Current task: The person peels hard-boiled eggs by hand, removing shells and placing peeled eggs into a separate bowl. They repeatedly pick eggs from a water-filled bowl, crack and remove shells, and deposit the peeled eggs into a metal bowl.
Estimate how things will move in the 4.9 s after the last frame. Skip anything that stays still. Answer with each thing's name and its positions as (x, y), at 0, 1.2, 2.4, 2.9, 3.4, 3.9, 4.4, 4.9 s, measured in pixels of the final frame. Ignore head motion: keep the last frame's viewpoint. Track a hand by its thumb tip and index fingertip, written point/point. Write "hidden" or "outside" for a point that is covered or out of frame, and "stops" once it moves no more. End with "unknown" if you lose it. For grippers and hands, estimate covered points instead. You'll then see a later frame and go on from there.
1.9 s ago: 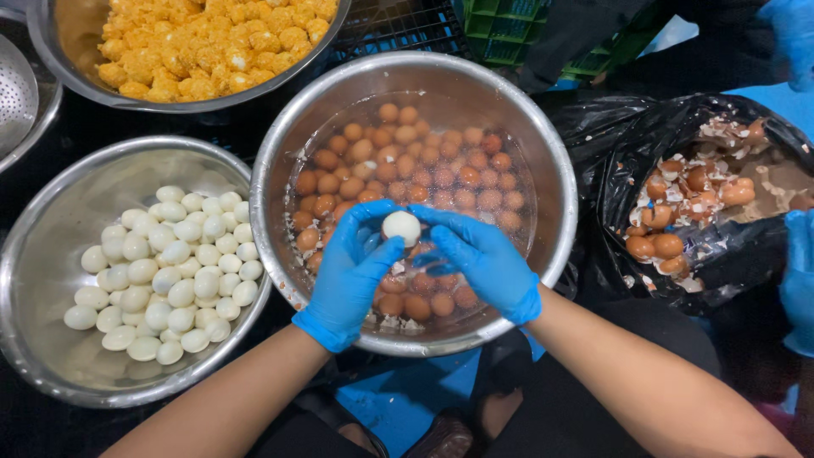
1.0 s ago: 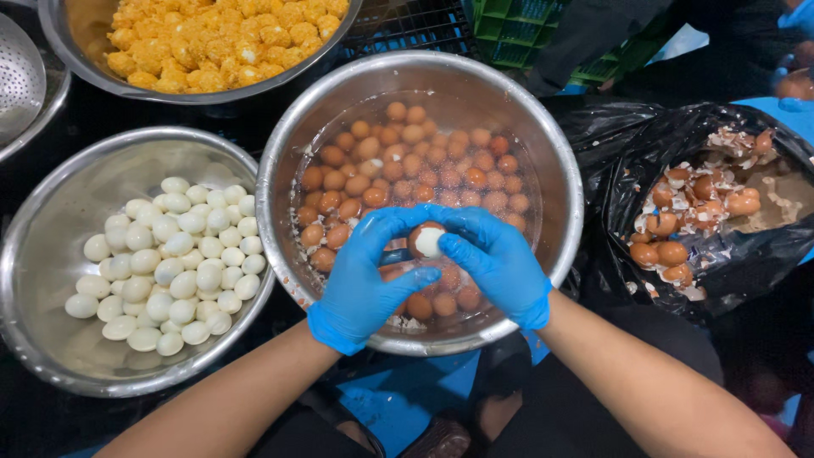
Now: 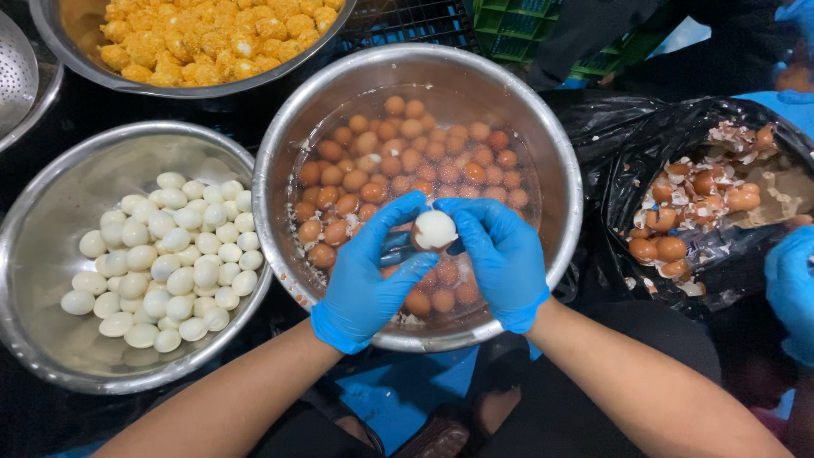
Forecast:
hard-boiled egg: (434, 230) (435, 243) (428, 234) (428, 243) (399, 238) (402, 247) (406, 255) (409, 241)
left hand: (432, 262)/(416, 201) (435, 273)/(433, 221) (423, 256)/(424, 212) (413, 248)/(427, 220) (404, 236)/(415, 211) (414, 267)/(421, 221) (421, 271)/(407, 213) (423, 250)/(415, 210)
right hand: (462, 221)/(447, 210) (454, 224)/(440, 203) (456, 238)/(447, 216) (464, 222)/(447, 196) (456, 242)/(441, 221) (471, 212)/(459, 189) (429, 298)/(405, 234) (435, 253)/(426, 223)

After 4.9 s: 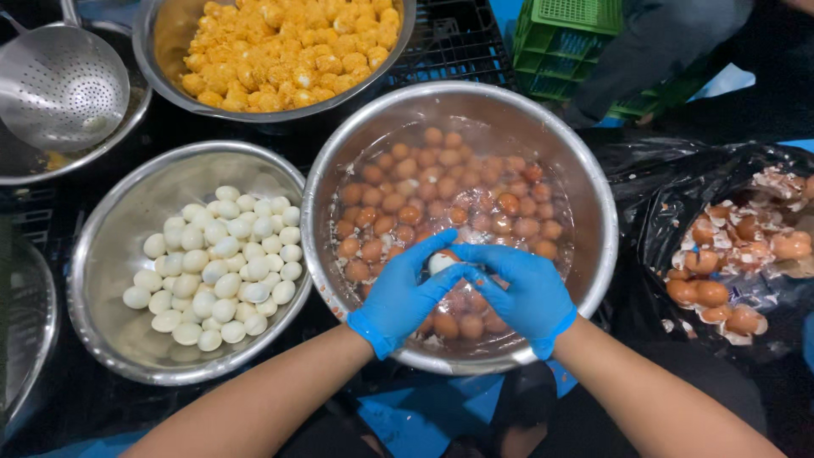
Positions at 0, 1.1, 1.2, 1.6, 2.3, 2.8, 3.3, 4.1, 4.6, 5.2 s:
left hand: (457, 274)/(451, 236) (471, 297)/(457, 231) (470, 295)/(454, 222) (466, 293)/(450, 225) (463, 294)/(453, 220) (472, 295)/(447, 220) (468, 289)/(448, 220) (462, 288)/(452, 230) (437, 270)/(438, 243) (433, 282)/(444, 258)
right hand: (468, 278)/(462, 249) (464, 287)/(462, 246) (461, 283)/(455, 245) (466, 273)/(457, 243) (482, 272)/(465, 234) (463, 279)/(452, 247) (471, 267)/(462, 247) (467, 267)/(456, 241) (463, 265)/(451, 243) (473, 250)/(459, 246)

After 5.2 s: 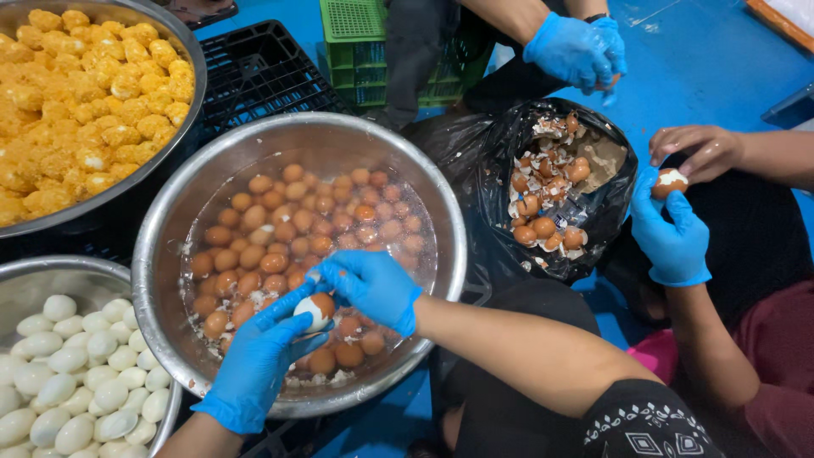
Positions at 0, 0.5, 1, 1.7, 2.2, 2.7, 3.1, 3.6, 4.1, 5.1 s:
hard-boiled egg: (314, 312) (303, 300) (308, 301) (310, 293) (312, 299) (314, 299) (321, 297) (312, 296) (313, 304) (72, 390)
left hand: (304, 319)/(311, 290) (286, 304)/(299, 282) (309, 310)/(304, 278) (316, 307)/(309, 272) (328, 312)/(313, 274) (322, 308)/(315, 277) (325, 306)/(322, 278) (304, 297)/(321, 285) (314, 306)/(322, 289) (78, 361)/(88, 366)
right hand: (324, 274)/(313, 276) (315, 316)/(293, 274) (318, 298)/(296, 272) (332, 276)/(312, 260) (327, 301)/(307, 270) (328, 285)/(312, 273) (337, 269)/(323, 268) (322, 311)/(299, 272) (330, 297)/(305, 274) (377, 285)/(355, 260)

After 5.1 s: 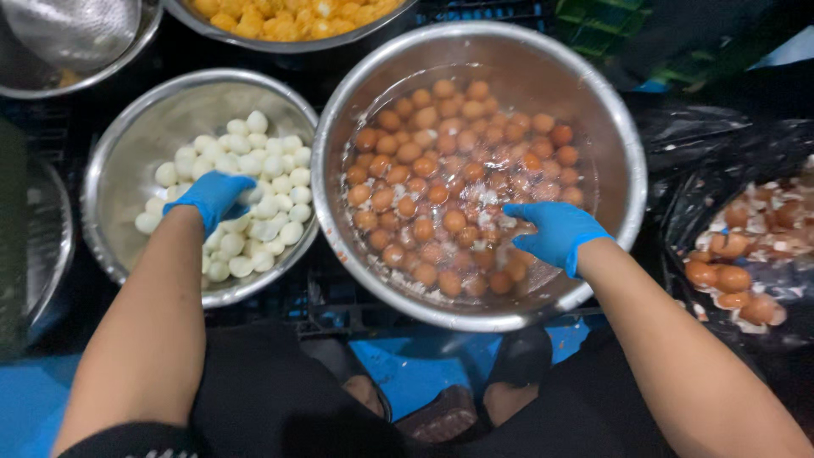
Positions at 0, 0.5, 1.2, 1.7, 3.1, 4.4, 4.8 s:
hard-boiled egg: hidden hidden hidden (435, 256) (421, 271) (459, 219) (460, 225)
left hand: (263, 173)/(265, 181) (269, 168)/(245, 150) (371, 207)/(370, 177) (376, 208)/(374, 179) (402, 223)/(400, 194) (453, 227)/(461, 205) (464, 252)/(466, 212)
right hand: (516, 241)/(506, 207) (458, 243)/(439, 209) (441, 246)/(432, 216) (429, 272)/(422, 253) (414, 281)/(415, 253) (474, 231)/(464, 195) (474, 231)/(464, 203)

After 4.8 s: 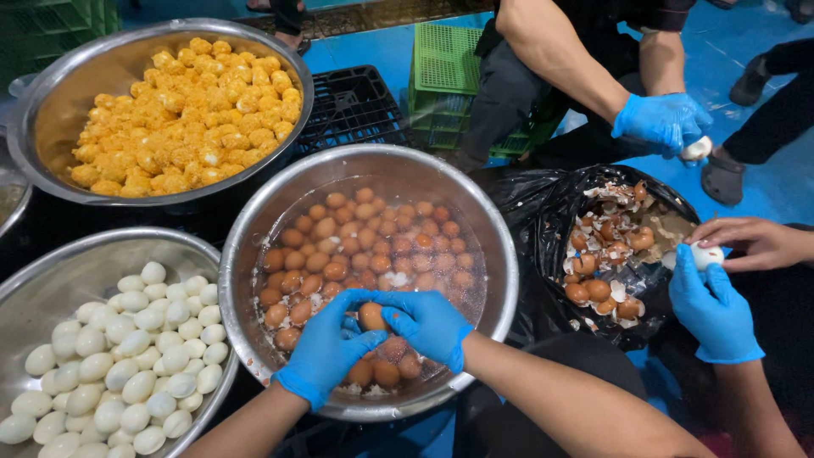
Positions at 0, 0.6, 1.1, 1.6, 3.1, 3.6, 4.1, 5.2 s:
hard-boiled egg: (373, 316) (370, 312) (369, 313) (371, 300) (374, 311) (369, 296) (370, 311) (362, 292)
left hand: (383, 338)/(375, 302) (374, 318)/(372, 297) (375, 316)/(367, 300) (365, 312)/(363, 284) (374, 317)/(369, 295) (364, 319)/(359, 289) (376, 317)/(366, 295) (351, 302)/(350, 277)
right hand: (385, 317)/(371, 295) (385, 315)/(369, 293) (387, 323)/(367, 293) (400, 294)/(388, 278) (397, 294)/(380, 279) (402, 301)/(384, 274) (382, 307)/(368, 286) (404, 274)/(384, 266)

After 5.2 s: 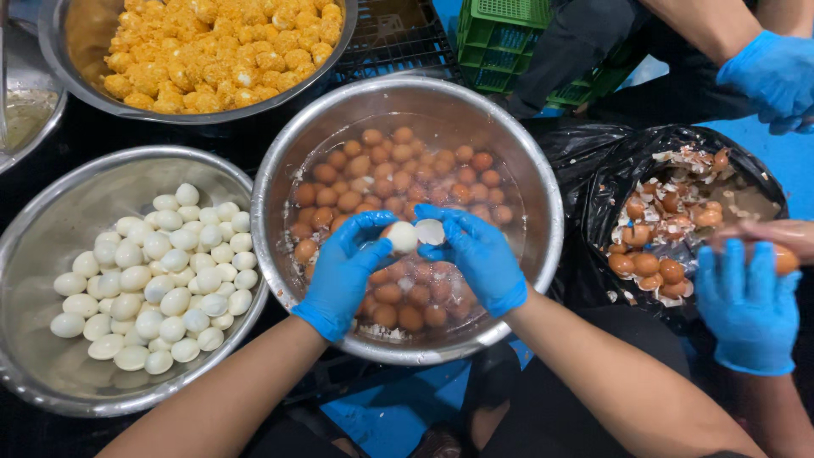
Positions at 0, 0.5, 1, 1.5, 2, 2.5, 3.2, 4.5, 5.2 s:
hard-boiled egg: (399, 238) (378, 241) (401, 253) (411, 249) (419, 255) (421, 256) (424, 254) (433, 243) (415, 263)
left hand: (387, 246)/(388, 220) (362, 232)/(383, 227) (384, 250)/(399, 237) (395, 246)/(397, 214) (403, 245)/(412, 232) (409, 252)/(414, 237) (404, 252)/(416, 242) (438, 290)/(445, 270) (402, 263)/(420, 267)
right hand: (447, 224)/(425, 213) (534, 194)/(523, 170) (640, 184)/(679, 159) (419, 269)/(411, 220) (424, 270)/(417, 229) (431, 257)/(418, 224) (441, 245)/(424, 227) (447, 244)/(419, 239) (421, 257)/(406, 230)

